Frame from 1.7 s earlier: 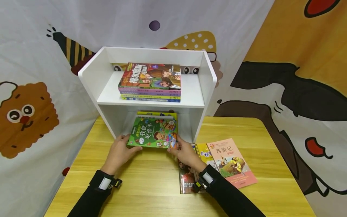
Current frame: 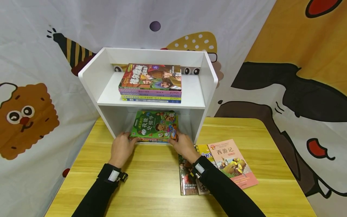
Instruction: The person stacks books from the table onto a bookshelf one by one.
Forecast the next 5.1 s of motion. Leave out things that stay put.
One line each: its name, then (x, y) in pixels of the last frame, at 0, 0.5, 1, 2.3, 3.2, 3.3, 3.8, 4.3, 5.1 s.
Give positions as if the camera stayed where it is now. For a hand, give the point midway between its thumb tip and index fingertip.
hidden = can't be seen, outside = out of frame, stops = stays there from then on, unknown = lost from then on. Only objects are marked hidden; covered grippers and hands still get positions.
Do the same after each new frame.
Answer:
pink Journey to the West book: (232, 164) (232, 164) (232, 164) (228, 166) (219, 159) (213, 159) (189, 158) (179, 150) (164, 130)
left hand: (136, 139) (134, 138) (141, 140) (156, 150) (160, 142) (164, 141) (181, 148) (166, 141) (134, 124)
right hand: (173, 134) (176, 135) (191, 140) (233, 155) (226, 139) (221, 140) (196, 145) (200, 138) (198, 137)

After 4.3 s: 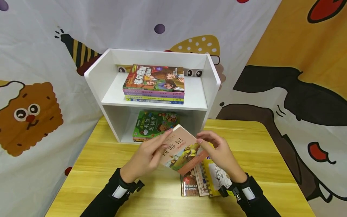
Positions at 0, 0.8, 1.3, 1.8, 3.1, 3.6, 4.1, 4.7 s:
pink Journey to the West book: (182, 150) (167, 129) (165, 120) (159, 96) (154, 85) (155, 78) (155, 76) (155, 75)
left hand: (169, 140) (138, 123) (132, 115) (125, 93) (128, 94) (128, 87) (129, 86) (127, 84)
right hand: (202, 139) (200, 138) (201, 127) (196, 103) (185, 96) (184, 88) (183, 86) (183, 85)

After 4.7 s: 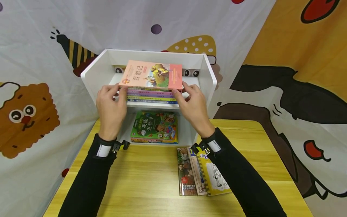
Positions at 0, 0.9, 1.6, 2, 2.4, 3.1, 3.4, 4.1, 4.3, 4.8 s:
yellow Diary of a Wimpy Kid book: (214, 173) (214, 173) (214, 173) (215, 168) (215, 169) (215, 167) (211, 163) (192, 166) (191, 166) (175, 139)
left hand: (124, 85) (131, 98) (161, 140) (165, 153) (169, 158) (163, 155) (164, 145) (178, 145) (175, 144) (151, 129)
right hand: (180, 85) (189, 105) (224, 139) (226, 157) (225, 161) (227, 156) (223, 151) (200, 149) (197, 149) (211, 141)

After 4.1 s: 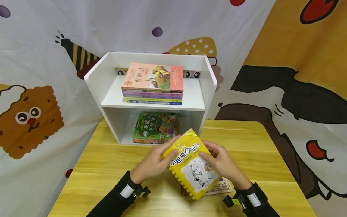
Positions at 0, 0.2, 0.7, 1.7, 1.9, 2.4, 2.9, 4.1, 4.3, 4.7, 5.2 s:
yellow Diary of a Wimpy Kid book: (192, 164) (191, 164) (176, 138) (161, 138) (159, 134) (157, 132) (156, 133) (156, 124) (156, 123) (156, 123) (153, 121)
left hand: (179, 145) (177, 144) (153, 129) (141, 135) (139, 132) (138, 130) (142, 140) (138, 136) stops
right hand: (202, 150) (198, 149) (212, 141) (184, 142) (181, 136) (176, 133) (174, 141) (173, 136) (174, 136) (172, 136) (188, 142)

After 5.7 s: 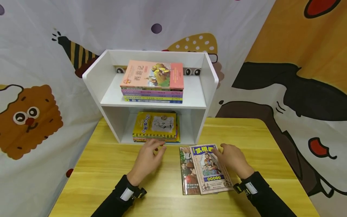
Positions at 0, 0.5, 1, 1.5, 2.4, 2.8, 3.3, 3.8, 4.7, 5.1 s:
beige comic book with blue and yellow title: (211, 168) (211, 169) (210, 168) (208, 166) (187, 161) (179, 151) (164, 135) (162, 136) (157, 126) (156, 131)
left hand: (167, 146) (191, 162) (193, 156) (188, 149) (181, 143) (163, 133) (144, 126) (144, 132) (135, 125) (137, 130)
right hand: (219, 148) (215, 163) (216, 160) (217, 152) (200, 148) (206, 140) (193, 139) (187, 138) (179, 128) (178, 133)

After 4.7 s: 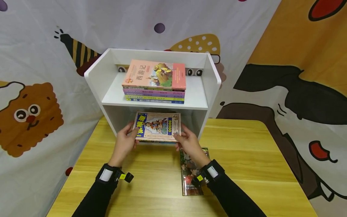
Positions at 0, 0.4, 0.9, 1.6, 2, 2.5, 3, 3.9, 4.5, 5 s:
dark Sherlock Holmes book: (191, 173) (191, 173) (191, 173) (191, 173) (191, 173) (191, 173) (191, 173) (191, 173) (198, 174) (200, 175)
left hand: (136, 125) (138, 130) (143, 138) (140, 137) (140, 137) (140, 136) (138, 134) (183, 150) (186, 153) (189, 149)
right hand: (180, 128) (178, 134) (177, 139) (176, 138) (176, 135) (175, 133) (178, 134) (210, 152) (206, 156) (206, 156)

